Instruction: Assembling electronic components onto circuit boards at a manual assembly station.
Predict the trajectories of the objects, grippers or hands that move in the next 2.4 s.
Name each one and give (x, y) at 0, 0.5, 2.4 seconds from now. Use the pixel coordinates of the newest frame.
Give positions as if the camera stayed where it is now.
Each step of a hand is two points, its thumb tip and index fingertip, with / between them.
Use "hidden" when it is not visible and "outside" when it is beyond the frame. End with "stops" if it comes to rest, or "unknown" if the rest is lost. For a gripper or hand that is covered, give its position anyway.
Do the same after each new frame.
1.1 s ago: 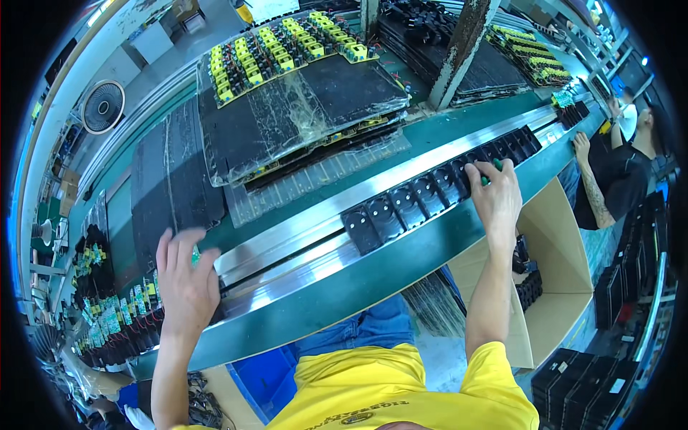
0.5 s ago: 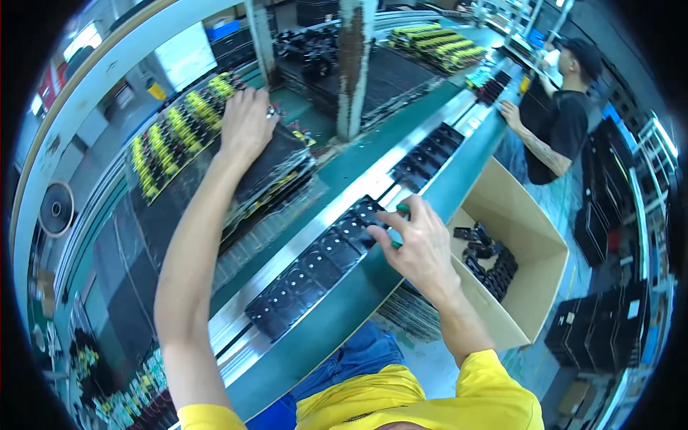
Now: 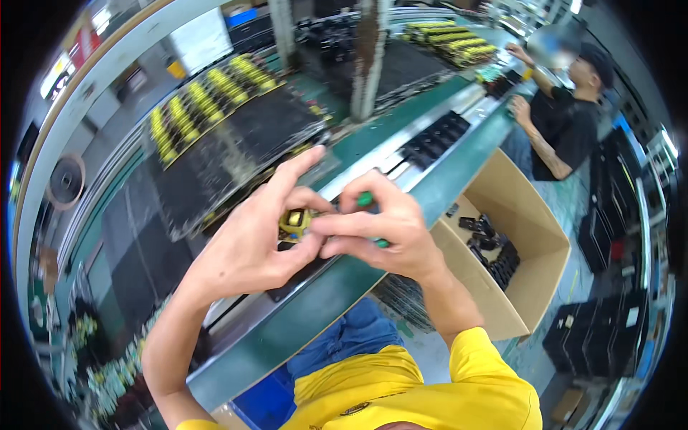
small yellow circuit board with wires: (295, 223) (267, 298) hidden
green-handled hand tool: (371, 215) (333, 245) hidden
left hand: (315, 236)/(325, 160) (287, 289)/(281, 280) unknown
right hand: (333, 241)/(321, 216) (282, 274)/(285, 268) unknown

